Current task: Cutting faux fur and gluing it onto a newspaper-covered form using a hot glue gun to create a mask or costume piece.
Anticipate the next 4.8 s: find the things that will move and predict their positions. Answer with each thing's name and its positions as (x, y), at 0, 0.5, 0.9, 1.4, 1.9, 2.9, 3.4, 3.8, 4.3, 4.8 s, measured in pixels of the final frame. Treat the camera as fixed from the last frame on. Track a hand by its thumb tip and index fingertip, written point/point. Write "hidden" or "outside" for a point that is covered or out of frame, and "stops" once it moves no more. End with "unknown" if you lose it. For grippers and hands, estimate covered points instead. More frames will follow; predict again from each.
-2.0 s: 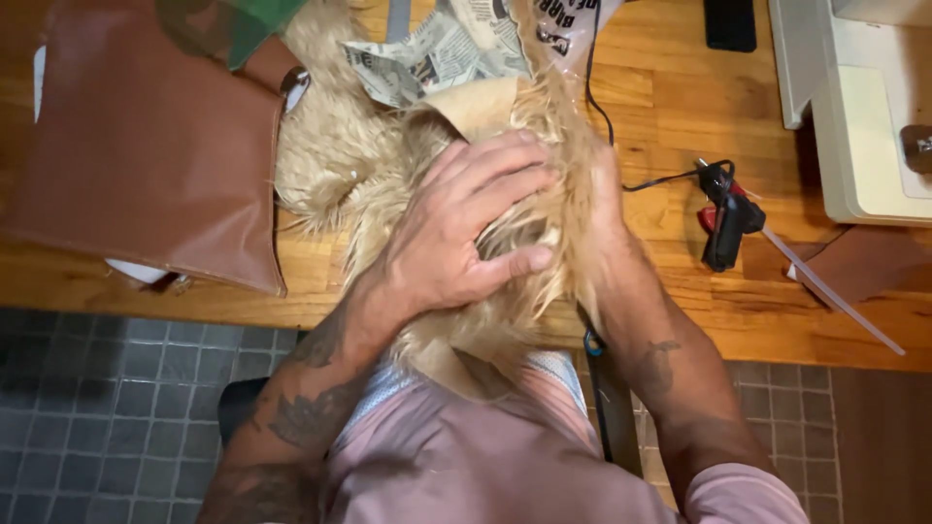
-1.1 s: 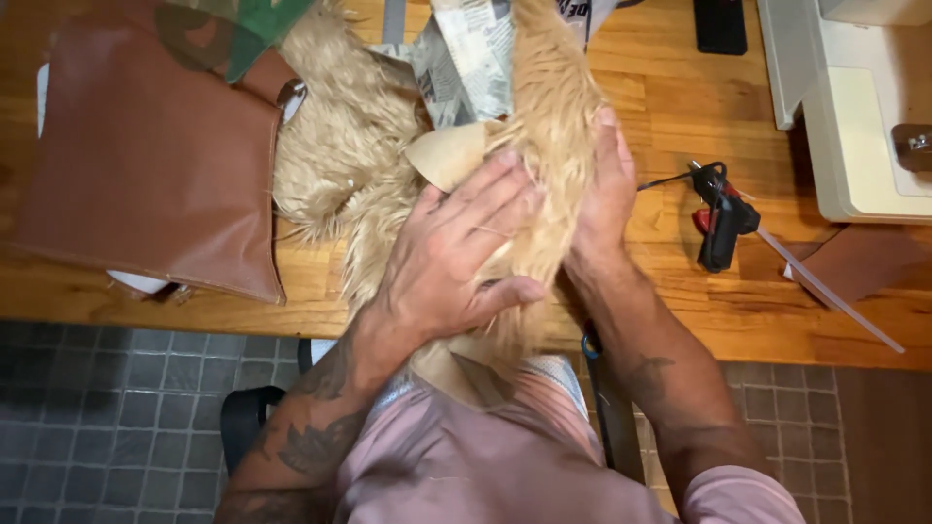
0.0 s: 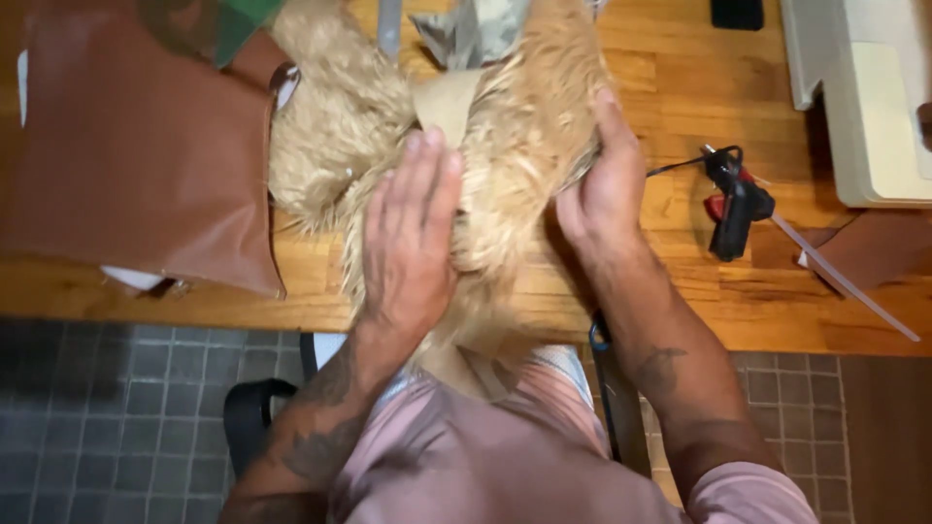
beige faux fur piece: (481, 218) (473, 248) (459, 263) (463, 269) (459, 261) (443, 225) (451, 210) (475, 127) (433, 102) (437, 111)
newspaper-covered form: (481, 32) (471, 61) (505, 76) (527, 77) (554, 73) (602, 54) (602, 47) (754, 34) (613, 108) (626, 121)
blue-handled scissors: (597, 320) (597, 320) (597, 320) (597, 320) (597, 320) (597, 320) (597, 320) (597, 320) (618, 280) (619, 288)
left hand: (427, 223)/(451, 160) (456, 180)/(388, 85) (506, 213)/(497, 198) (493, 182)/(505, 168) (527, 181)/(521, 143) (530, 134)/(530, 111) (537, 119)/(551, 100) (589, 102)/(632, 75) (524, 187)/(541, 170) (549, 218)/(544, 201)
right hand: (602, 92)/(566, 75) (578, 101)/(562, 95) (546, 132)/(551, 102) (555, 117)/(564, 70) (539, 173)/(652, 72) (573, 170)/(725, 105) (439, 343)/(443, 318) (391, 106)/(370, 135) (609, 303)/(620, 283) (631, 351)/(618, 314)

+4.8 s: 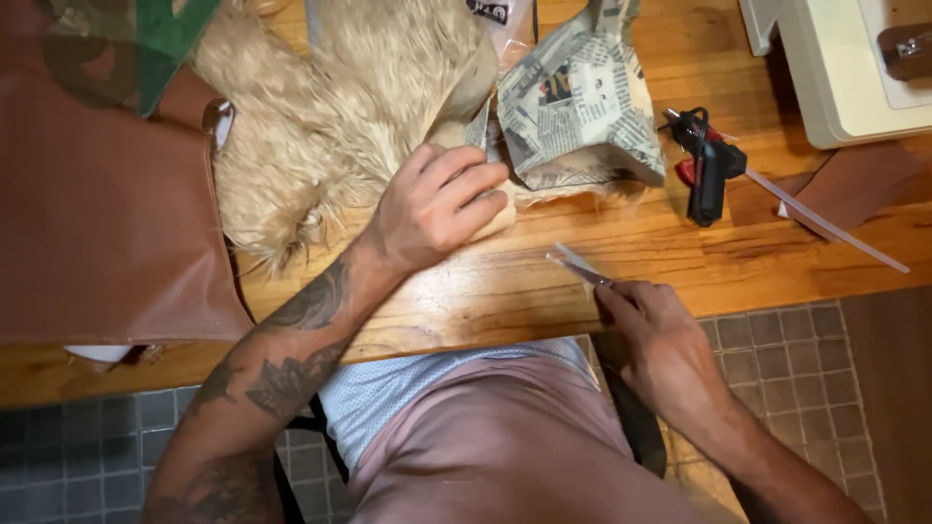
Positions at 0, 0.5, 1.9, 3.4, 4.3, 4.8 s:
beige faux fur piece: (379, 124) (379, 125) (385, 103) (381, 95) stops
blue-handled scissors: (597, 278) (622, 301) (600, 175) (601, 97) (594, 112) (598, 117)
left hand: (514, 218)/(508, 199) (495, 190)/(495, 189) (504, 154)/(503, 154) (470, 164)/(486, 161) (483, 164)/(475, 168) (461, 167)/(471, 172)
right hand: (623, 331)/(605, 296) (677, 326)/(636, 283) (650, 240)/(638, 205) (592, 210)/(582, 193) (587, 220)/(574, 198) (601, 230)/(585, 199)

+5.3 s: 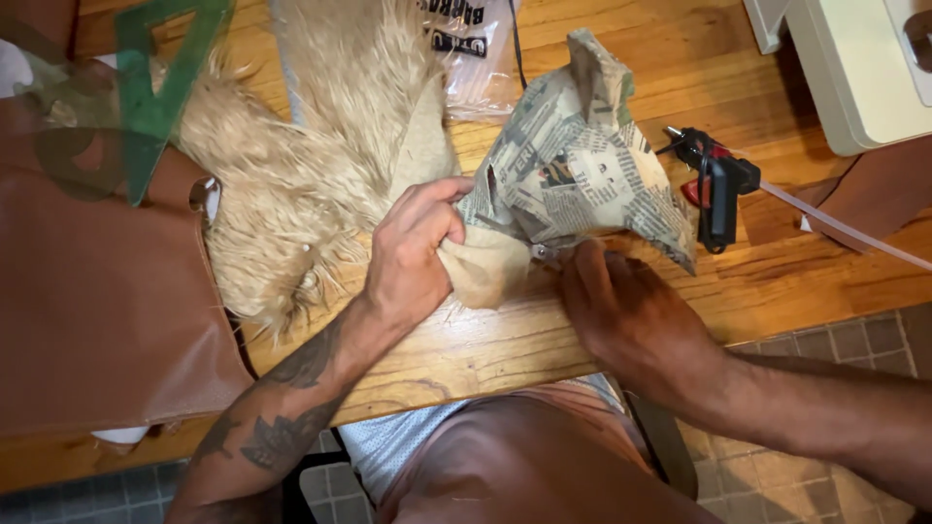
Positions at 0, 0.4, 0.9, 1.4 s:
right hand: (591, 281)/(579, 270) (567, 281)/(571, 287) (579, 287)/(571, 292) (571, 292)/(564, 308)

